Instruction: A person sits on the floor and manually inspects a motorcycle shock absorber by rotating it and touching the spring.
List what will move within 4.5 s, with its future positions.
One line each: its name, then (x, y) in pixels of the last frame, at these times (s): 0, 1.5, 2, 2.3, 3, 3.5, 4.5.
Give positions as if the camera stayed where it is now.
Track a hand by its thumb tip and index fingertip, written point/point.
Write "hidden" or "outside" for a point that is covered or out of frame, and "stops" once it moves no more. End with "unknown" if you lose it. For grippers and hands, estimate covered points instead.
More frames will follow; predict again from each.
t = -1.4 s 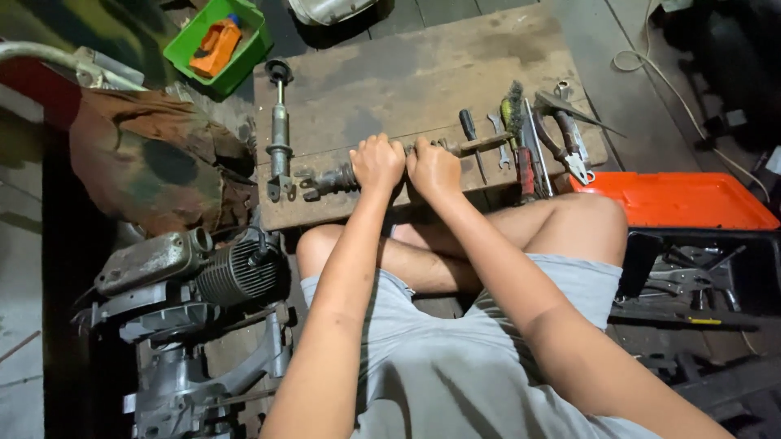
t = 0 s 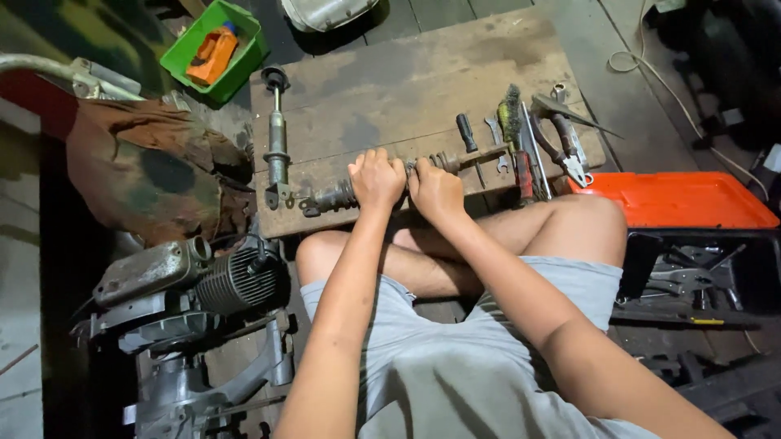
left hand: (393, 163)/(387, 163) (387, 146)/(387, 155) stops
right hand: (414, 173)/(423, 175) (412, 156)/(420, 156) (409, 151)/(418, 152) (411, 152)/(419, 153) (410, 153)/(419, 154) (410, 154)/(418, 156) (413, 166)/(421, 166)

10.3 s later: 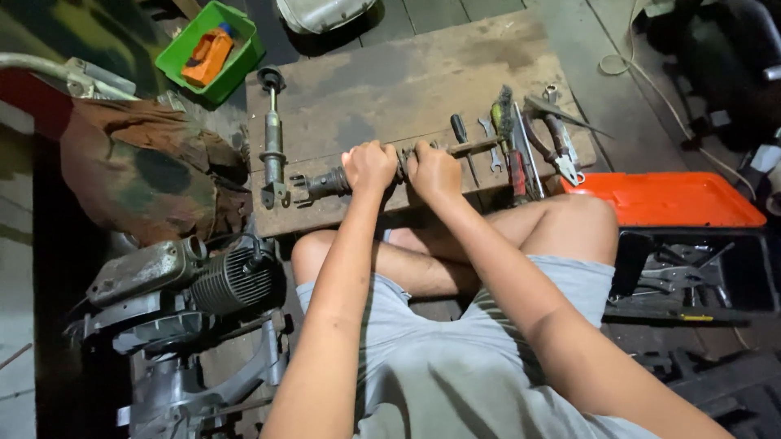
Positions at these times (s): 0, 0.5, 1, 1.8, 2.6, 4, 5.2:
left hand: (384, 146)/(381, 156) (385, 145)/(382, 153) (386, 146)/(383, 153) (400, 151)/(389, 156) (388, 151)/(383, 162) stops
right hand: (414, 157)/(422, 158) (410, 163)/(415, 165) (411, 169)/(417, 169) (421, 137)/(425, 138) (425, 138)/(430, 140) (404, 160)/(410, 157) (407, 160)/(414, 157)

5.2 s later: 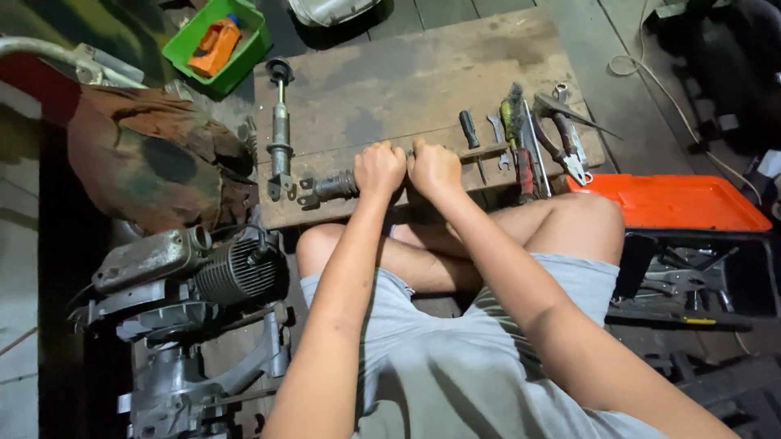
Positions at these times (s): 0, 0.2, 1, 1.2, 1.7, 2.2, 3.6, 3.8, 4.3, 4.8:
left hand: (393, 152)/(391, 154) (392, 152)/(392, 155) (393, 150)/(391, 154) (391, 149)/(390, 154) (393, 150)/(393, 155) (392, 149)/(392, 155) (382, 152)/(378, 163) stops
right hand: (414, 157)/(421, 155) (413, 158)/(421, 157) (414, 157)/(420, 154) (414, 162)/(421, 158) (416, 164)/(422, 164) (415, 157)/(421, 156) (398, 160)/(405, 157) (396, 157)/(401, 155) (397, 162)/(404, 160) (396, 155)/(400, 152)

